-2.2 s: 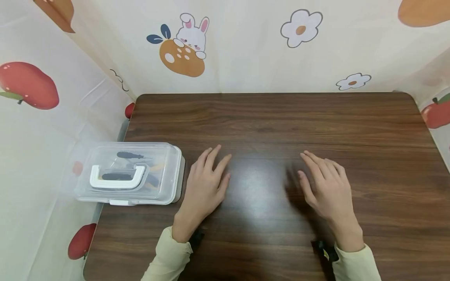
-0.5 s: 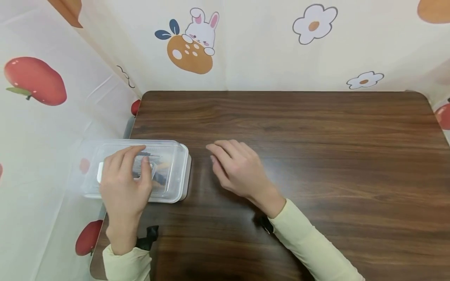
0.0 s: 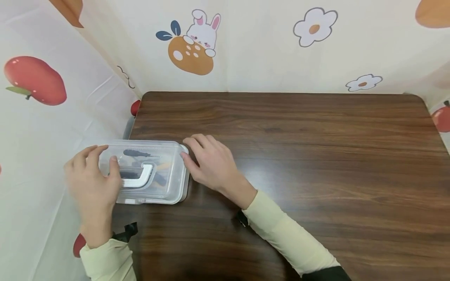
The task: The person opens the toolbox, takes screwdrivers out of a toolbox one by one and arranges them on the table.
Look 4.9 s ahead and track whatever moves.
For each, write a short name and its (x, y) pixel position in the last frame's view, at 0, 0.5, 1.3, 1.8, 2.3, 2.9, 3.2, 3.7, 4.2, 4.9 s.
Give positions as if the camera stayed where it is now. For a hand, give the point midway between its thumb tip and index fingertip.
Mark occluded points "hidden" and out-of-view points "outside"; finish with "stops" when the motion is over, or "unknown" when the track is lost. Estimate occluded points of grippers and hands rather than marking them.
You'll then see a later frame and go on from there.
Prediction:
clear plastic toolbox with white handle: (135, 172) (136, 172) (139, 172) (154, 169) (178, 165) (204, 157) (216, 153) (233, 147) (248, 141) (261, 136)
left hand: (103, 153) (94, 153) (100, 153) (119, 151) (145, 145) (175, 137) (187, 135) (205, 130) (220, 126) (237, 126)
right hand: (182, 148) (177, 154) (180, 155) (198, 156) (223, 151) (252, 142) (262, 139) (280, 131) (294, 124) (308, 118)

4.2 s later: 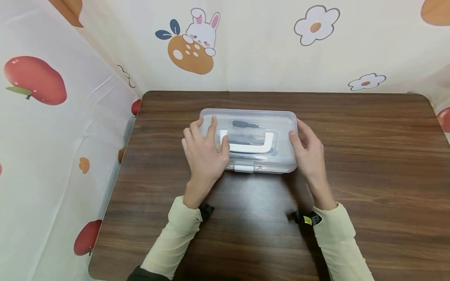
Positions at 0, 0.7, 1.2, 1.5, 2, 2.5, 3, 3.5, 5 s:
clear plastic toolbox with white handle: (247, 141) (261, 136) stops
left hand: (219, 126) (237, 126) (247, 132) (249, 137) (251, 141) (251, 144) unknown
right hand: (294, 124) (308, 118) (313, 123) (313, 132) (316, 154) (279, 169) (267, 163) (266, 161) (263, 172)

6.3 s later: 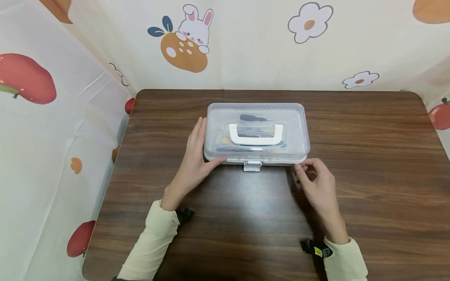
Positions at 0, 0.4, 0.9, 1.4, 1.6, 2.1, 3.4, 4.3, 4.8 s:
clear plastic toolbox with white handle: (257, 133) (257, 134) (257, 134) (259, 144) (259, 148) (260, 163) (262, 169) (263, 161) (262, 149)
left hand: (216, 139) (213, 140) (213, 141) (214, 150) (214, 155) (211, 171) (212, 166) (213, 125) (210, 99)
right hand: (299, 167) (302, 151) (301, 152) (304, 165) (306, 171) (313, 188) (314, 167) (314, 128) (310, 107)

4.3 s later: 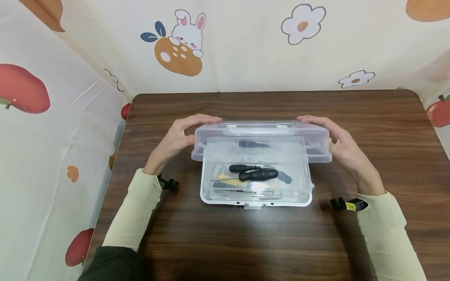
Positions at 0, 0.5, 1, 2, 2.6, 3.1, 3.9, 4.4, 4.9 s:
clear plastic toolbox with white handle: (259, 164) (258, 152) (256, 150) stops
large black screwdriver: (277, 173) (277, 173) (277, 173) (277, 173) (277, 173) (277, 173) (277, 173) (261, 140) (258, 143)
left hand: (208, 130) (205, 103) (204, 90) (210, 112) (207, 108) (205, 101) (210, 110) stops
right hand: (310, 130) (305, 108) (306, 97) (296, 118) (297, 120) (309, 126) (290, 137) (269, 142) (278, 144)

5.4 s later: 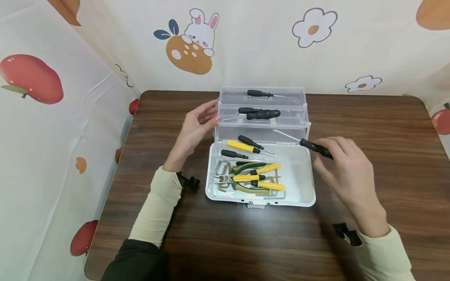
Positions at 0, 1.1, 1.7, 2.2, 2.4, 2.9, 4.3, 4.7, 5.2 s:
large black screwdriver: (306, 144) (336, 170) (337, 171) (342, 171) stops
small black screwdriver: (255, 144) (255, 144) (255, 144) (255, 144) (255, 144) (255, 144) hidden (252, 134) (258, 132)
right hand: (321, 148) (350, 176) (349, 177) (350, 175) (349, 170) (328, 154) (242, 146) (243, 147) (249, 145)

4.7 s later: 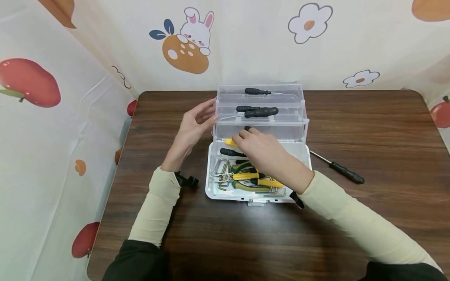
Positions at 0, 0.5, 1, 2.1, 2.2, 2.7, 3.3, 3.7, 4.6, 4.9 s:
yellow-handled screwdriver: (246, 147) (251, 147) (276, 147) (331, 161) (330, 164) (329, 176) stops
small black screwdriver: (250, 133) (257, 130) (267, 135) stops
right hand: (241, 145) (247, 143) (275, 143) (329, 158) (328, 162) (322, 173) (325, 167) (317, 171) (271, 185) (270, 186)

